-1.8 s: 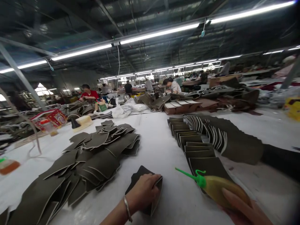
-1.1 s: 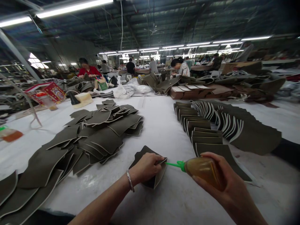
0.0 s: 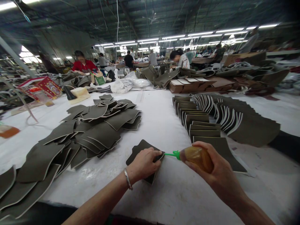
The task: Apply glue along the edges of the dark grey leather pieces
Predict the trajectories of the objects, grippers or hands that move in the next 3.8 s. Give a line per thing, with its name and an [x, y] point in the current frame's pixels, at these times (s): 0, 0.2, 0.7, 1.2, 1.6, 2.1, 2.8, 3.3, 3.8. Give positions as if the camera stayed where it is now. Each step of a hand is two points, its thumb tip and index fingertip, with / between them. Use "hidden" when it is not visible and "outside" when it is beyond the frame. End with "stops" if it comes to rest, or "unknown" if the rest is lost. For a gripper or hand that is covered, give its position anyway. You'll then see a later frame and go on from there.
glue squeeze bottle with green nozzle: [195, 158] [196, 162] [196, 158] [195, 166] [191, 177] [194, 174] [194, 173] [196, 166] [193, 179]
right hand: [188, 161]/[193, 148] [188, 162]/[193, 150] [188, 161]/[194, 148] [188, 168]/[194, 155] [185, 177]/[188, 162] [188, 179]/[190, 162] [189, 177]/[192, 160] [190, 169]/[195, 155] [188, 179]/[191, 165]

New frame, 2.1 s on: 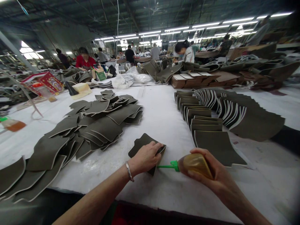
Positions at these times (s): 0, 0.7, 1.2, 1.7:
glue squeeze bottle with green nozzle: [194, 166] [194, 165] [197, 158] [193, 170]
right hand: [188, 169]/[191, 154] [190, 168]/[193, 153] [191, 160]/[196, 148] [189, 169]/[192, 158]

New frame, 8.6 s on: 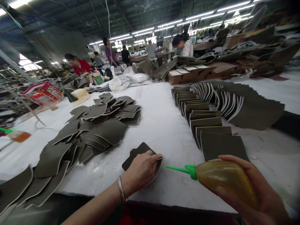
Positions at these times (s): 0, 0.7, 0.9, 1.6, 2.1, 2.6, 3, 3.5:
glue squeeze bottle with green nozzle: hidden [196, 165] [193, 166] [199, 164] [196, 170] [195, 174] [190, 188] [195, 183]
left hand: [156, 159]/[162, 159] [157, 158]/[164, 156] [158, 160]/[165, 155] [158, 162]/[166, 156] [158, 162]/[166, 154] [157, 163]/[165, 154] stops

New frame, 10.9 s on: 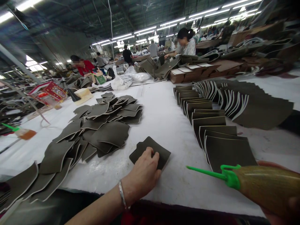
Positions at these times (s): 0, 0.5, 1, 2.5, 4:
glue squeeze bottle with green nozzle: hidden hidden hidden [204, 164] [202, 174]
left hand: [156, 170]/[159, 160] [156, 169]/[160, 157] [158, 159]/[167, 152] [163, 159]/[172, 152] [163, 160]/[171, 151]

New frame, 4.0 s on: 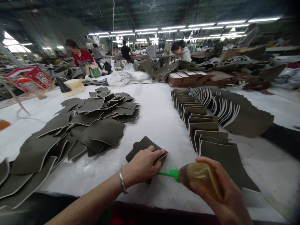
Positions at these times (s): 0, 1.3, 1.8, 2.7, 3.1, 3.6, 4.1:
glue squeeze bottle with green nozzle: [200, 179] [199, 181] [204, 174] [206, 172] [206, 176] [213, 178] [205, 179]
right hand: [194, 177]/[198, 163] [192, 183]/[196, 167] [197, 175]/[202, 162] [199, 171]/[209, 158] [199, 176]/[209, 162] [204, 178]/[214, 162] [198, 179]/[205, 164]

